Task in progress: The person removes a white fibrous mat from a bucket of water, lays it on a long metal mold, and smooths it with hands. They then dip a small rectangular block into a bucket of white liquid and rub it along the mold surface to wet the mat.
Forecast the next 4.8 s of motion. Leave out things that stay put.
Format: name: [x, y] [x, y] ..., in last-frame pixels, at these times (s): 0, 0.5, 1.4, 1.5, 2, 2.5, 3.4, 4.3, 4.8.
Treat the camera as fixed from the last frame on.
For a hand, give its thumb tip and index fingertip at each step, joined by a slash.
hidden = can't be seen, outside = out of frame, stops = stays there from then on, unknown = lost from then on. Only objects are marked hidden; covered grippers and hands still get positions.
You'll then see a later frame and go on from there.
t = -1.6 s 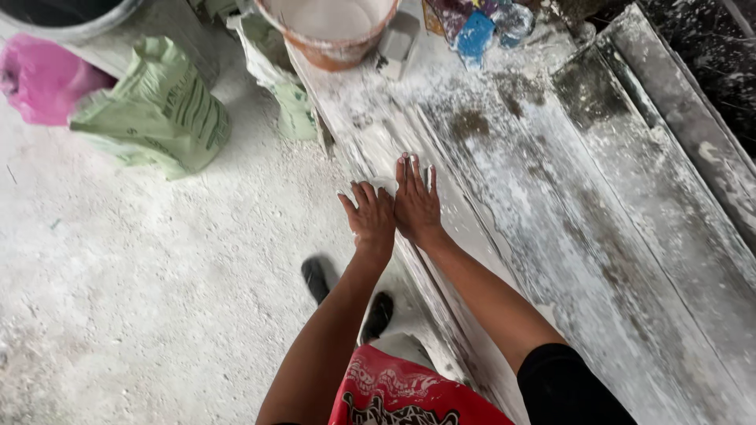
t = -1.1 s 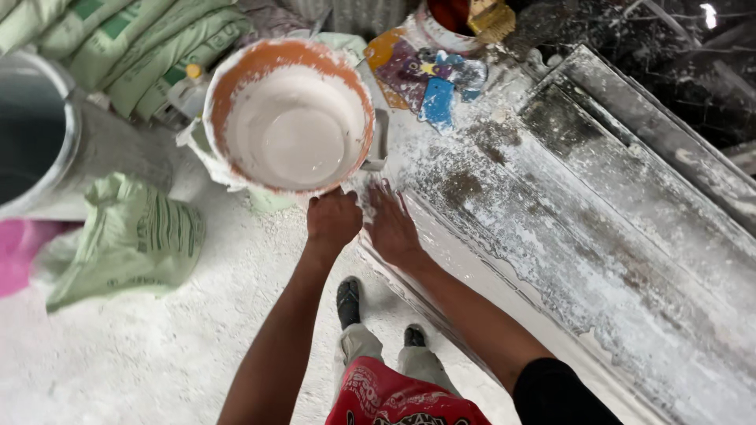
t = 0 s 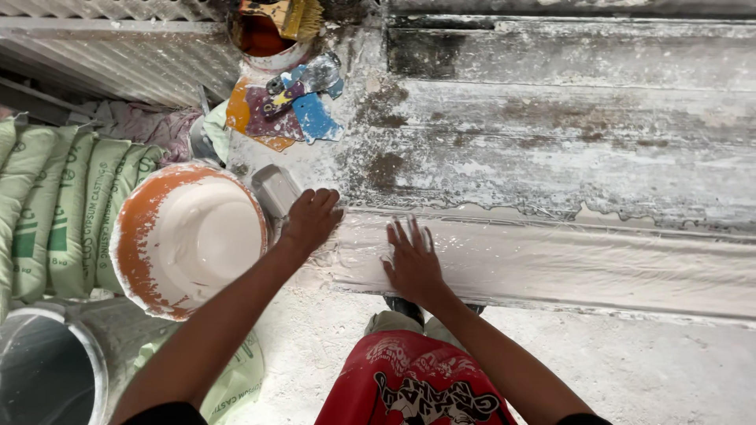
left hand: [326, 222]/[333, 217] [393, 227]/[422, 221] [683, 235]/[709, 229] [717, 235]/[745, 230] outside outside outside outside outside
right hand: [386, 258]/[393, 224] [533, 282]/[560, 257] [744, 320]/outside outside outside outside outside outside outside

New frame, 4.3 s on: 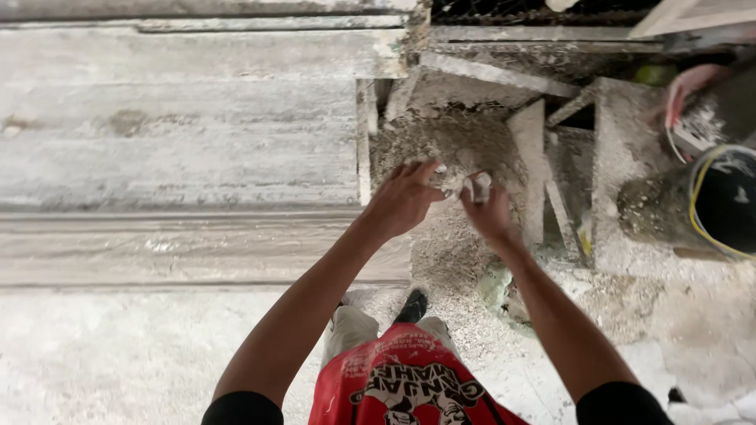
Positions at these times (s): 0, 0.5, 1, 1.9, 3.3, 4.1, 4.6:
left hand: [430, 198]/[438, 200] [407, 246]/[399, 228] [421, 239]/[421, 231] [404, 266]/[396, 254] [312, 305]/[303, 295] [65, 401]/[44, 396] outside
right hand: [466, 184]/[468, 176] [418, 200]/[420, 202] [442, 232]/[433, 238] [400, 245]/[413, 219] [368, 277]/[347, 242] [113, 267]/[77, 240] outside

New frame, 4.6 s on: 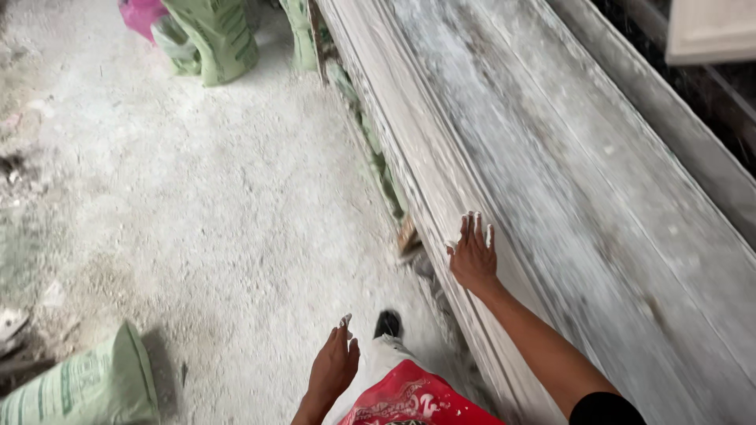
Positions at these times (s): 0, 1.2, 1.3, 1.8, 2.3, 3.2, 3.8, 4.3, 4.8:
small string loop: hidden hidden hidden hidden hidden outside outside outside [412, 97]
left hand: [359, 334]/[350, 307] [297, 89]/[290, 86] [296, 88]/[290, 85] [305, 72]/[301, 68] [377, 75]/[387, 66] [526, 164]/[535, 162] unknown
right hand: [445, 244]/[465, 211] outside outside outside [434, 101]/[437, 108] outside outside outside [416, 116]/[417, 108]

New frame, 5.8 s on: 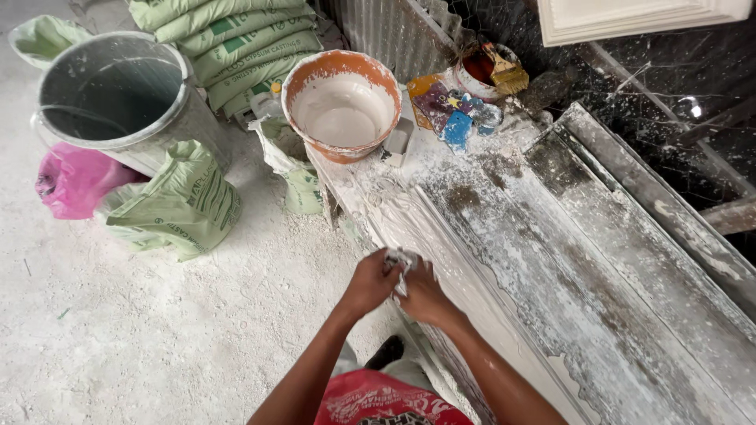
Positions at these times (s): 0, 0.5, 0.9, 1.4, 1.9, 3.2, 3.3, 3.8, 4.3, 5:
small string loop: [399, 262] [396, 194] [389, 201] hidden hidden hidden hidden hidden hidden hidden
left hand: [403, 267]/[398, 268] [399, 195]/[394, 196] [388, 202]/[387, 196] [388, 194]/[386, 191] [383, 197]/[383, 193] [395, 244]/[398, 234] [396, 244]/[396, 235] [406, 253]/[406, 239] [422, 274]/[423, 258] [405, 260]/[404, 243]
right hand: [397, 295]/[398, 268] [383, 228]/[400, 196] [381, 227]/[400, 214] [390, 219]/[398, 220] [414, 221]/[415, 219] [411, 240]/[427, 245] [413, 243]/[428, 251] [454, 309]/[463, 306] [521, 360]/[523, 351] [423, 217]/[426, 216]

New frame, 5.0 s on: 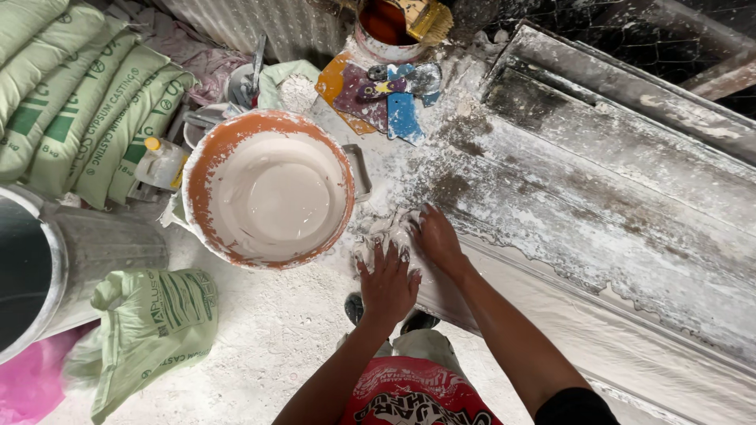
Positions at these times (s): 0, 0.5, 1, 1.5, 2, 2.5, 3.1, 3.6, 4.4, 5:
left hand: [417, 274]/[403, 254] [414, 272]/[400, 250] [388, 283]/[381, 267] [385, 282]/[377, 273] [386, 290]/[379, 280] [377, 279]/[370, 261] [403, 268]/[394, 258] [405, 268]/[394, 253] [382, 276]/[381, 256] [376, 285]/[374, 265]
right hand: [409, 221]/[410, 217] [410, 221]/[411, 217] [412, 271]/[416, 263] [404, 268]/[406, 260] [418, 282]/[421, 262] [405, 275]/[409, 261] [428, 283]/[429, 269] [413, 243]/[412, 230] [422, 280]/[423, 271] [395, 265]/[401, 254]

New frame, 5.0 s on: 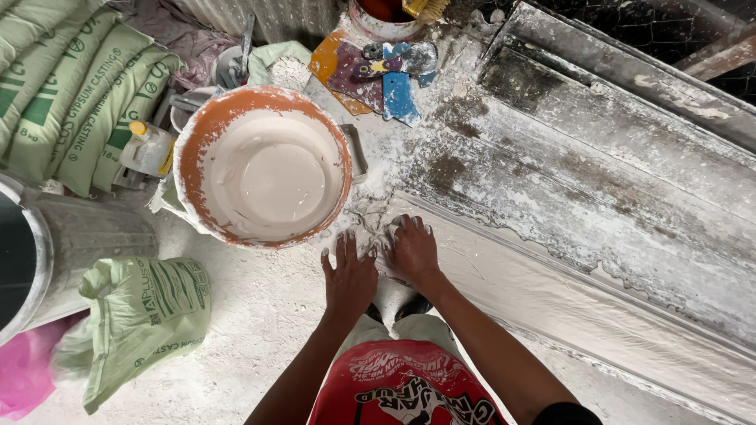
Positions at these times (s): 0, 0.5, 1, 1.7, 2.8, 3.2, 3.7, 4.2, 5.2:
orange plaster bucket: [262, 166] [262, 166] [262, 166] [262, 166] [290, 170] [286, 171] [285, 171] [289, 171] [294, 167]
left hand: [371, 268]/[370, 248] [384, 252]/[382, 238] [406, 242]/[396, 223] [311, 218]/[296, 206] [227, 172]/[223, 161] [223, 166]/[215, 153] [218, 166]/[218, 159] [221, 166]/[216, 156] [216, 156]/[208, 148]
right hand: [391, 248]/[396, 237] [407, 250]/[411, 242] [455, 263]/[454, 253] [398, 202]/[395, 172] [313, 194]/[325, 175] [306, 197]/[316, 186] [304, 196]/[311, 197] [307, 194]/[311, 194] [314, 184]/[319, 183]

